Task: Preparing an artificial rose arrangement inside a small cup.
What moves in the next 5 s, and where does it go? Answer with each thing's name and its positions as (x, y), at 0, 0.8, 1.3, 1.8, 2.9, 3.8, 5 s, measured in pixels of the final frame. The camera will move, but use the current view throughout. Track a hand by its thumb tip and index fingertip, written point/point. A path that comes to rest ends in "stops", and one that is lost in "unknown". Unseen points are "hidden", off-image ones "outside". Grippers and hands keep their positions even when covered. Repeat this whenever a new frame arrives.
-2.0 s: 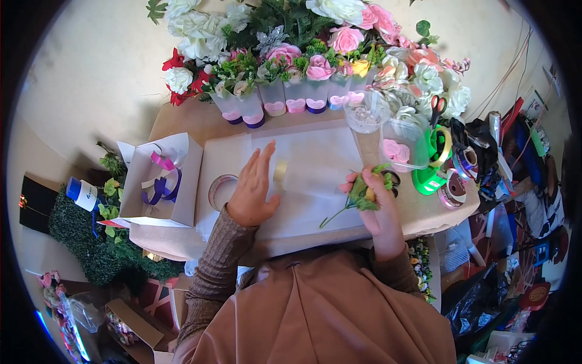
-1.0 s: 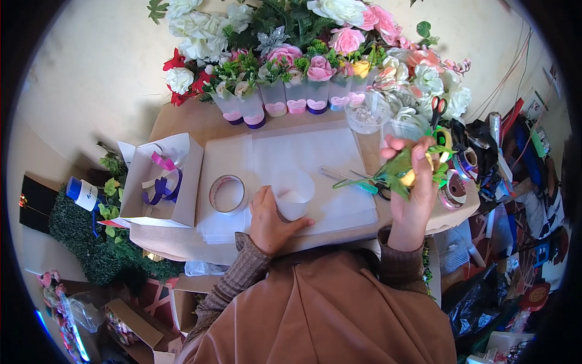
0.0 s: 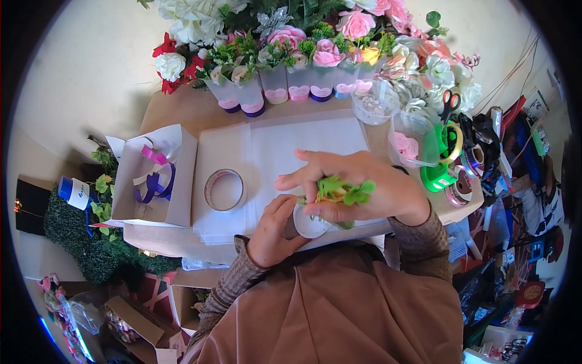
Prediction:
yellow artificial rose with green leaves: (336, 193) (319, 226) (329, 229) (325, 235) (328, 220) (317, 207) (317, 197)
frosted plastic cup with pale ribbon band: (311, 221) hidden hidden hidden (321, 241) (313, 226) (316, 223)
left hand: (310, 236)/(304, 197) (312, 247)/(310, 214) (311, 243)/(309, 213) (310, 243)/(311, 209) (309, 241)/(310, 199) (312, 239)/(311, 199) (319, 259)/(306, 211)
right hand: (313, 209)/(305, 189) (307, 238)/(279, 222) (320, 235)/(276, 214) (316, 235)/(282, 215) (326, 249)/(284, 169) (332, 239)/(334, 215) (333, 210)/(338, 206)

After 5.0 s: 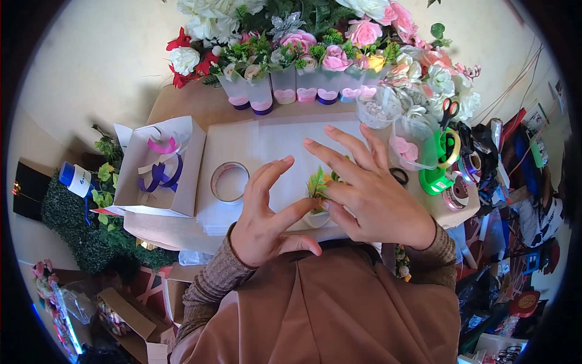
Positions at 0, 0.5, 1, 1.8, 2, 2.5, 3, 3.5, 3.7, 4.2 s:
yellow artificial rose with green leaves: (320, 189) (318, 185) (318, 182) (313, 183) (312, 184) (314, 186) (305, 184) stops
frosted plastic cup with pale ribbon band: (317, 216) (317, 216) (317, 216) (317, 216) (317, 216) (317, 216) (308, 208) stops
left hand: (320, 250)/(310, 202) (312, 244)/(311, 202) (315, 235)/(305, 204) (305, 228)/(303, 197) (296, 213)/(301, 201) (292, 205)/(298, 201) (319, 236)/(289, 177) (316, 221)/(290, 171) stops
right hand: (335, 203)/(339, 199) (333, 197)/(333, 190) (330, 196)/(329, 188) (330, 189)/(328, 189) (330, 189)/(329, 191) (332, 191)/(331, 190) (325, 191)/(323, 187) (335, 206)/(325, 192) (325, 203)/(322, 194) (320, 194)/(324, 192)

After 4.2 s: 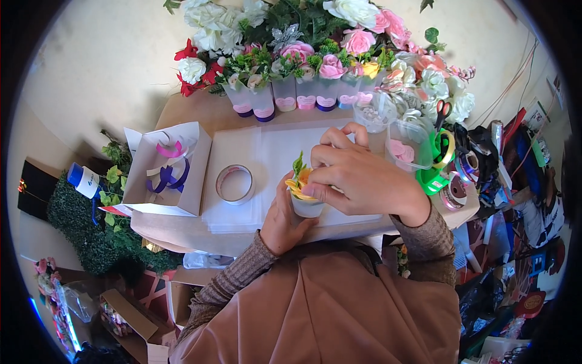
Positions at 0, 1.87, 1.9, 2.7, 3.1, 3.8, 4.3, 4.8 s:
yellow artificial rose with green leaves: (301, 184) (304, 187) (304, 187) (309, 179) (341, 120) (339, 112) stops
frosted plastic cup with pale ribbon band: (306, 207) (308, 208) (308, 207) (308, 203) (316, 159) stops
left hand: (314, 220)/(289, 174) (315, 220)/(297, 177) (315, 220)/(297, 177) (317, 221)/(295, 175) (302, 203)/(275, 173) (293, 190)/(286, 179) (298, 192)/(292, 184) (299, 193)/(288, 184)
right hand: (315, 191)/(320, 189) (320, 186)/(326, 185) (319, 186)/(326, 185) (327, 192)/(329, 184) (353, 126)/(352, 121) (346, 118)/(340, 112) (343, 122)/(337, 112) (343, 126)/(338, 117)

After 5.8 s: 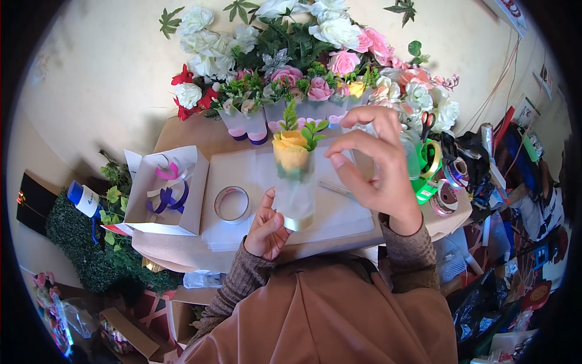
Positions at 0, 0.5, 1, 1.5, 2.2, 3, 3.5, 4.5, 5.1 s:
yellow artificial rose with green leaves: (293, 148) (295, 154) (305, 157) (298, 153) (298, 154) (292, 163) (293, 162) (304, 151) (290, 143)
frosted plastic cup with pale ribbon band: (296, 193) (298, 199) (300, 204) (295, 193) (293, 196) (290, 205) (288, 206) (297, 192) (287, 183)
left hand: (278, 214)/(280, 184) (269, 213)/(290, 194) (263, 212)/(299, 204) (264, 203)/(295, 194) (264, 203)/(302, 200) (264, 206)/(301, 203) (263, 206)/(302, 203) (268, 203)/(294, 194) (281, 212)/(271, 188)
right hand: (341, 157)/(340, 151) (331, 164)/(322, 153) (330, 166)/(333, 161) (334, 163)/(332, 159) (330, 186)/(323, 167) (320, 196)/(324, 177) (321, 192)/(327, 178) (316, 175)/(319, 166) (335, 147)/(335, 132)

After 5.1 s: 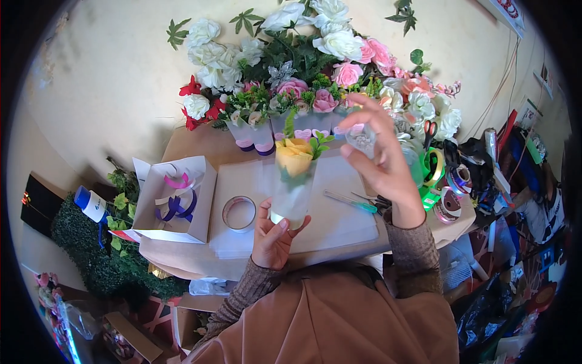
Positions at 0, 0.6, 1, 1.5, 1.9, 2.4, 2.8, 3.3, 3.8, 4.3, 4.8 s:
yellow artificial rose with green leaves: (296, 154) (302, 159) (300, 160) (294, 157) (294, 156) (288, 158) (298, 162) (304, 164) (307, 165) (310, 168) (307, 172)
frosted plastic cup with pale ribbon band: (293, 193) (295, 196) (301, 196) (287, 194) (286, 193) (291, 196) (300, 201) (305, 203) stops
left hand: (287, 221)/(278, 197) (301, 225)/(271, 199) (308, 223)/(280, 196) (300, 219)/(260, 205) (299, 216)/(262, 205) (301, 224)/(272, 195) (301, 229)/(284, 197) (302, 230)/(287, 199) (306, 233)/(287, 198) (312, 232)/(288, 196) (313, 229)/(282, 195)
right hand: (339, 158)/(339, 143) (319, 171)/(322, 162) (316, 172)/(315, 169) (309, 178)/(315, 174) (306, 175)/(312, 171) (339, 156)/(336, 151) (337, 168)/(329, 161) (331, 174)/(331, 162) (339, 176)/(333, 169) (334, 176)/(335, 171) (336, 185)/(337, 179)

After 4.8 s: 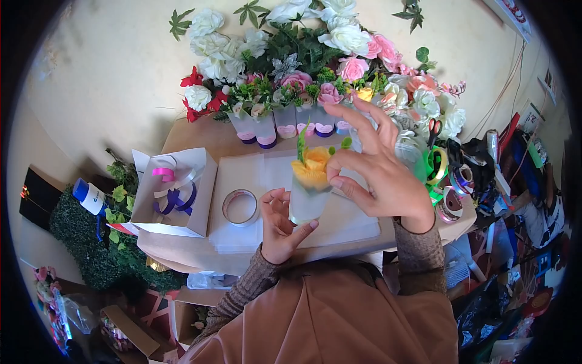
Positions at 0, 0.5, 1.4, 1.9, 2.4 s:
yellow artificial rose with green leaves: (313, 167) (306, 175) (309, 183) (304, 189) (304, 186)
right hand: (342, 181)/(343, 175) (357, 174)/(357, 145) (325, 224)/(328, 185) (396, 168)/(392, 158) (392, 168)/(398, 164)

